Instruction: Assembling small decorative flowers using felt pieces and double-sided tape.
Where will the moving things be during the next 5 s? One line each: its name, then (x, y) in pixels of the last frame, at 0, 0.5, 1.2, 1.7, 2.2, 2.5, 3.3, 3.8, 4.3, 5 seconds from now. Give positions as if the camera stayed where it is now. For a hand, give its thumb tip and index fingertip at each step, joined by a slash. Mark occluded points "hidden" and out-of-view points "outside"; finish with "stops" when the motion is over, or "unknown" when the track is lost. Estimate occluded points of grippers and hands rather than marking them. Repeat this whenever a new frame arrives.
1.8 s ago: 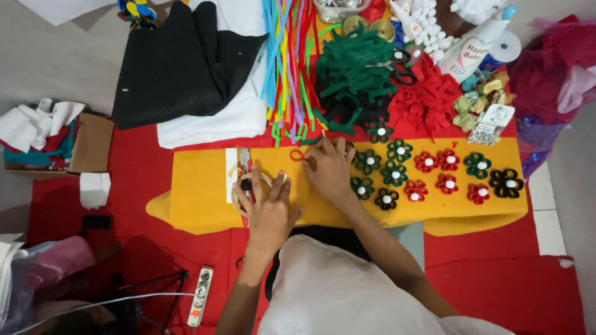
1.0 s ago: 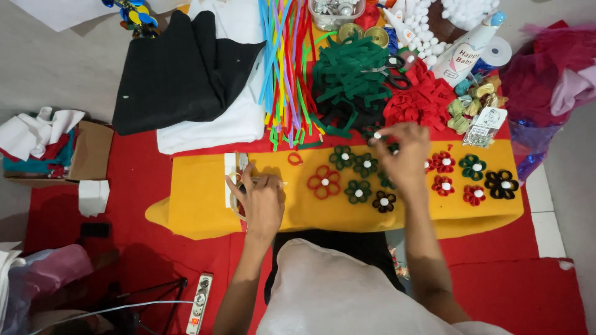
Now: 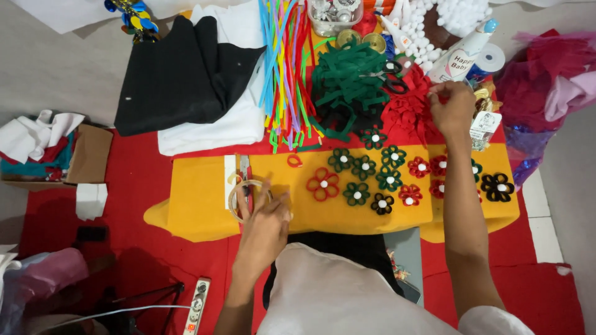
red felt strip: hidden hidden (419, 99) (420, 96) (442, 84) (398, 131) (347, 205) (346, 212) (335, 194) (329, 190)
left hand: (286, 222)/(291, 216) (236, 198)/(240, 190) (219, 186)/(218, 170) (247, 189)/(239, 172) (258, 193)/(251, 174) (310, 190)/(307, 162) (342, 196)/(339, 174) (345, 202)/(342, 190) (335, 191)/(331, 186) (328, 189)/(325, 187)
right hand: (428, 95)/(432, 92) (438, 88)/(436, 89) (418, 102)/(416, 100) (425, 96)/(417, 97) (467, 77)/(465, 74) (421, 123)/(421, 113) (351, 188)/(352, 178) (343, 199)/(349, 193) (362, 192)/(357, 181) (363, 179)/(361, 175)

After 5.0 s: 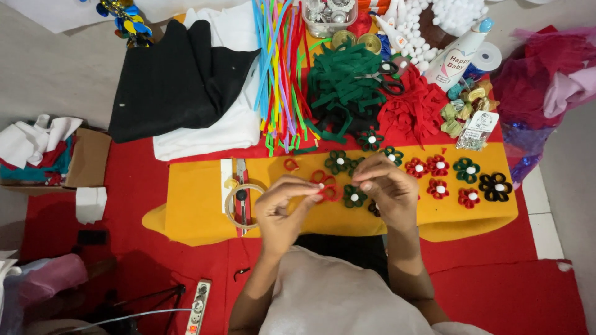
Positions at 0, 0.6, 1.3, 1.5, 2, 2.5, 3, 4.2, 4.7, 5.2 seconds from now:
roll of yellow double-sided tape: (246, 206) (245, 205) (250, 202) (262, 182) (288, 184) (292, 186) (299, 185) (276, 183) (273, 182) (267, 180)
black-handled scissors: (382, 76) (382, 76) (382, 76) (380, 76) (403, 79) (436, 88) (385, 159) (399, 146) (378, 107) (382, 162)
red felt strip: (326, 194) (277, 239) (267, 224) (251, 208) (243, 201) (244, 197) (250, 196) (228, 200) (227, 199) (218, 203)
red utility knife: (241, 196) (241, 196) (253, 212) (250, 172) stops
small piece of yellow tape: hidden hidden hidden hidden hidden hidden hidden (378, 150) (368, 140) (359, 130)
left hand: (325, 193)/(321, 191) (264, 237)/(274, 235) (258, 221)/(257, 224) (241, 206)/(241, 207) (241, 200)/(245, 194) (248, 200)/(248, 192) (248, 196)/(254, 188) (230, 198)/(235, 192) (229, 199)/(234, 193) (222, 200)/(230, 192)
right hand: (360, 182)/(358, 178) (412, 164)/(411, 161) (405, 86)/(396, 71) (391, 91)/(389, 71) (426, 90)/(421, 64) (414, 98)/(448, 71) (349, 179)/(365, 143) (382, 144)/(404, 133) (374, 121)/(387, 108) (386, 172)/(361, 179)

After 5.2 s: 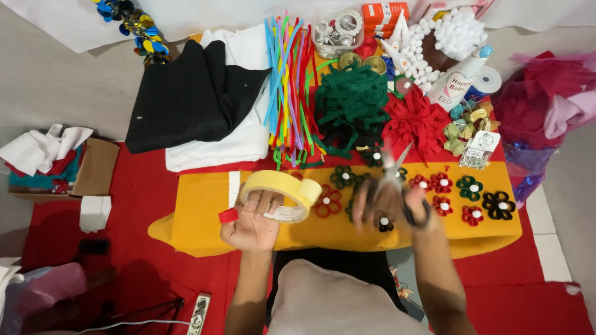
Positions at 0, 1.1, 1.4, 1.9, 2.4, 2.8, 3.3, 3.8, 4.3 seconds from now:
roll of yellow double-sided tape: (277, 195) (296, 209) (299, 209) (300, 208) (298, 210) (273, 223) (257, 203) (257, 196) (257, 196)
black-handled scissors: (392, 181) (365, 242) (370, 241) (373, 240) (371, 237) (364, 212) (372, 209) (356, 218) (362, 228)
red felt strip: (228, 216) (261, 242) (265, 240) (266, 238) (265, 240) (242, 248) (255, 188) (325, 218) (342, 216)
small piece of yellow tape: hidden hidden hidden hidden (361, 205) (355, 181) (362, 179) (334, 199) hidden
left hand: (232, 213)/(239, 206) (256, 235)/(258, 230) (258, 232)/(262, 229) (259, 230)/(263, 227) (257, 232)/(261, 228) (231, 250)/(230, 242) (247, 190)/(245, 194) (318, 215)/(315, 212) (336, 212)/(335, 213)
right hand: (393, 191)/(368, 196) (376, 260)/(346, 268) (378, 264)/(355, 262) (375, 263)/(363, 259) (354, 252)/(365, 258) (346, 223)/(358, 227) (353, 216)/(377, 221) (344, 228)/(371, 227) (345, 235)/(372, 229)

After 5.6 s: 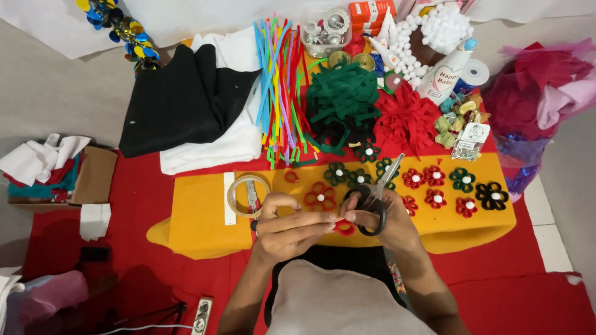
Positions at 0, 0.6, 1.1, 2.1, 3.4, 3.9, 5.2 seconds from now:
black-handled scissors: (374, 197) (372, 202) (398, 188) (385, 208) (389, 214) (387, 216) (387, 244)
red felt strip: (344, 226) (342, 227) (335, 222) (330, 181) (340, 200) (336, 197) (333, 221)
left hand: (329, 226)/(330, 229) (332, 227)/(335, 229) (328, 226)/(328, 225) (332, 193)/(331, 183) (353, 211)/(343, 187) (341, 201)/(340, 193) (351, 227)/(344, 216)
right hand: (340, 216)/(348, 205) (333, 218)/(346, 209) (353, 186)/(370, 189) (347, 197)/(365, 201) (344, 198)/(365, 201) (348, 196)/(367, 201) (344, 222)/(366, 223)

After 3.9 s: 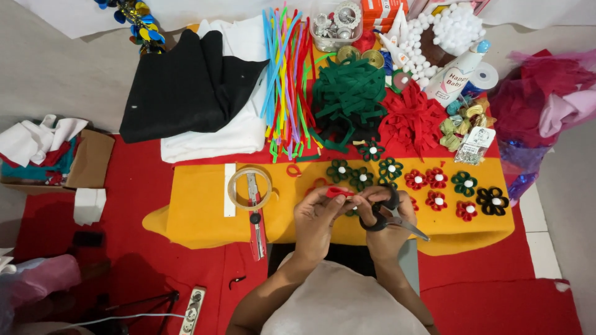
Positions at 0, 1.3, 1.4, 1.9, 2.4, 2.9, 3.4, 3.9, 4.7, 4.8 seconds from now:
black-handled scissors: (389, 216) (389, 243) (389, 243) (388, 233) (382, 223) (364, 221) (343, 223) (363, 213) stops
red felt strip: (339, 194) (335, 218) (335, 218) (339, 213) (334, 201) (330, 208) (317, 223) (294, 186) (291, 180) (291, 179)
left hand: (343, 198)/(342, 190) (353, 225)/(346, 213) (351, 226)/(347, 214) (350, 225)/(349, 211) (348, 210)/(342, 198) (333, 210)/(334, 200) (318, 219)/(323, 216) (293, 185)/(294, 183) (291, 181)/(290, 175) (291, 181)/(290, 176)
right hand: (351, 194)/(369, 200) (346, 219)/(369, 222) (347, 216)/(363, 215) (345, 218)/(369, 218) (341, 202)/(362, 202) (334, 209)/(347, 208) (322, 223)/(331, 220) (340, 215)/(351, 210) stops

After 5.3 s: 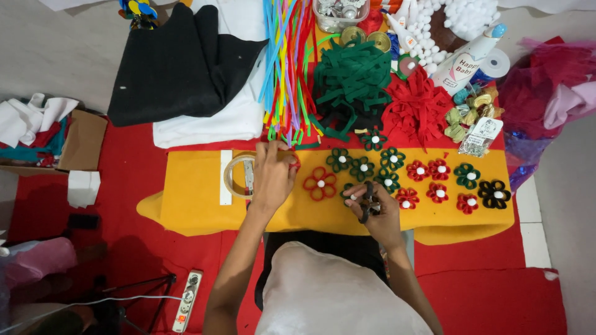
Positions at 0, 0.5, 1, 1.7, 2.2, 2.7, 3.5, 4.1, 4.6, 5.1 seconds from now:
black-handled scissors: (367, 202) (367, 203) (367, 203) (365, 204) (387, 187) (460, 91) (469, 86) (435, 148) (426, 178) (398, 190)
red felt strip: hidden hidden hidden hidden hidden hidden (421, 90) (359, 157) (358, 203) (354, 206)
left hand: (292, 168)/(292, 164) (294, 173)/(296, 160) (287, 180)/(294, 154) (297, 172)/(297, 162) (292, 176)/(283, 161) (253, 201)/(248, 188) (275, 196)/(274, 187) (332, 160)/(329, 154) (339, 182)/(341, 175) (354, 190)/(354, 178)
right hand: (344, 201)/(353, 197) (343, 201)/(353, 197) (343, 201)/(353, 198) (342, 201)/(352, 199) (361, 178)/(374, 176) (449, 93)/(453, 93) (438, 82)/(452, 77) (386, 154)/(404, 142) (377, 178)/(391, 170) (351, 187)/(370, 180)

